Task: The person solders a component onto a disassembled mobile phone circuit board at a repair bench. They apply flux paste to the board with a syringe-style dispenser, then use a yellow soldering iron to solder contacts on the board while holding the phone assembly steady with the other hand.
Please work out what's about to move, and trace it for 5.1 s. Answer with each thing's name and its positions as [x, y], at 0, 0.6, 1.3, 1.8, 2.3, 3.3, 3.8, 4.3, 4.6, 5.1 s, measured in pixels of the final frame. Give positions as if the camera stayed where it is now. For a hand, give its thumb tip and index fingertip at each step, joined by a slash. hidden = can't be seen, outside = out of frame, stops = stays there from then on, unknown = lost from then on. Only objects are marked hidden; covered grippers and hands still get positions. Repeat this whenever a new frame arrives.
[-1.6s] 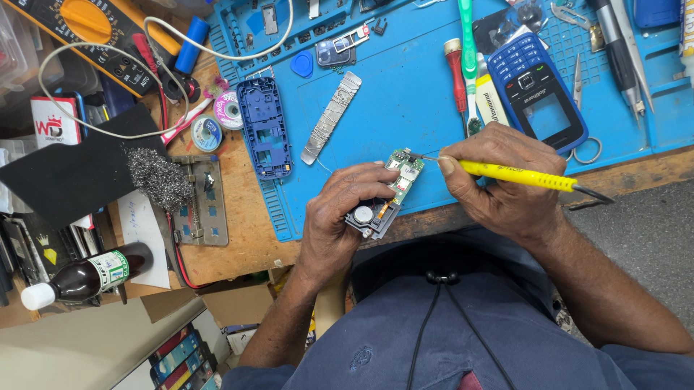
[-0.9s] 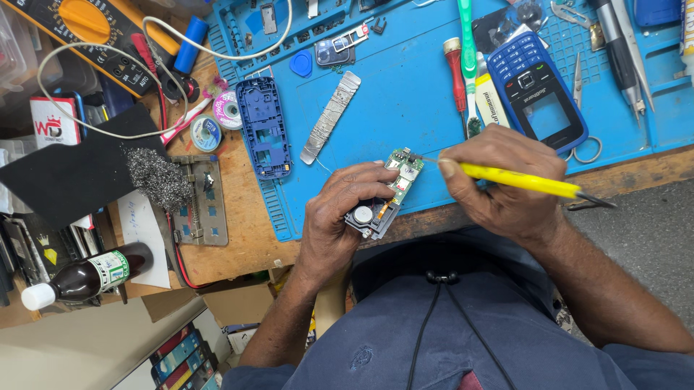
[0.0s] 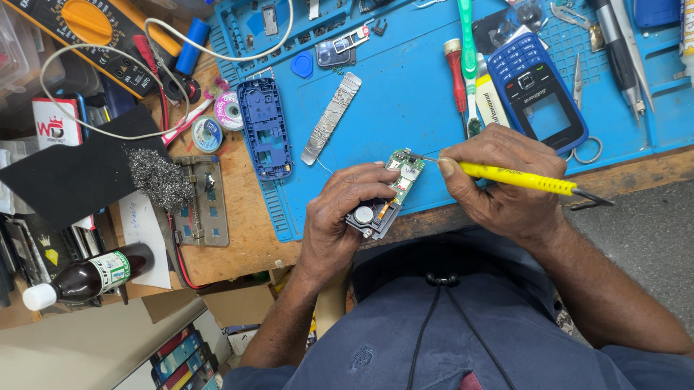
yellow soldering iron: [507, 177] [509, 177] [511, 181] [507, 179] [508, 178] [510, 176] [516, 171] [513, 174] [521, 173] [514, 177]

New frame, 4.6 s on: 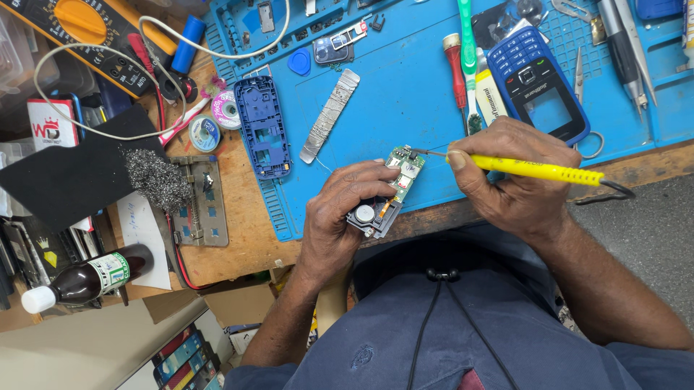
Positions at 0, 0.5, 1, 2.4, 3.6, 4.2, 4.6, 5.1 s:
yellow soldering iron: [522, 168] [515, 172] [514, 172] [514, 171] [509, 167] stops

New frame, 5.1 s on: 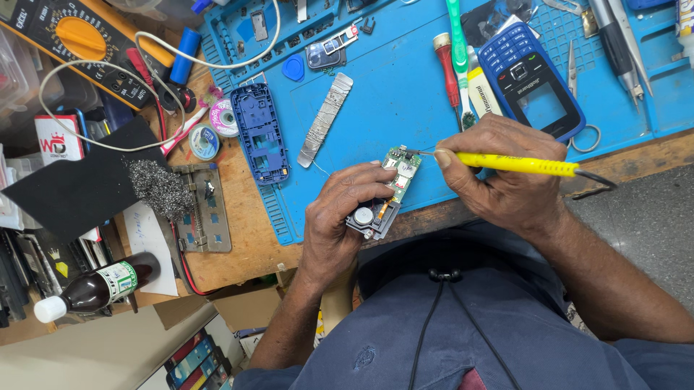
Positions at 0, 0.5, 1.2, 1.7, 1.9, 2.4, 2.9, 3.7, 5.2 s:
yellow soldering iron: [506, 164] [505, 164] [507, 167] [505, 166] [505, 166] [568, 164] [544, 169] [534, 175] [529, 173]
phone circuit board assembly: [386, 193] [387, 193] [387, 194] [387, 194] [387, 194] [406, 201] [425, 203] stops
left hand: [394, 216]/[392, 191] [394, 214]/[393, 190] [395, 215]/[393, 191] [394, 216]/[393, 191] [394, 215]/[393, 191] [393, 224]/[409, 202] [407, 228]/[432, 204] [418, 241]/[431, 205] [419, 240]/[430, 205]
right hand: [438, 151]/[446, 148] [437, 152]/[445, 149] [437, 154]/[445, 149] [435, 154]/[443, 149] [437, 153]/[445, 150] [494, 141]/[500, 134] [470, 153]/[477, 151] [468, 156]/[473, 155] [464, 155]/[466, 155]

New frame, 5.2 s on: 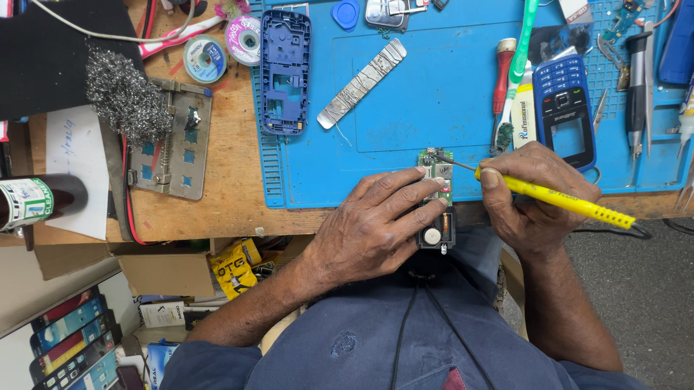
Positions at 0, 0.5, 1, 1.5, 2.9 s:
right hand: [488, 164]/[491, 164] [485, 162]/[489, 162] [488, 162]/[493, 164] [485, 162]/[490, 164] [503, 163]/[503, 163]

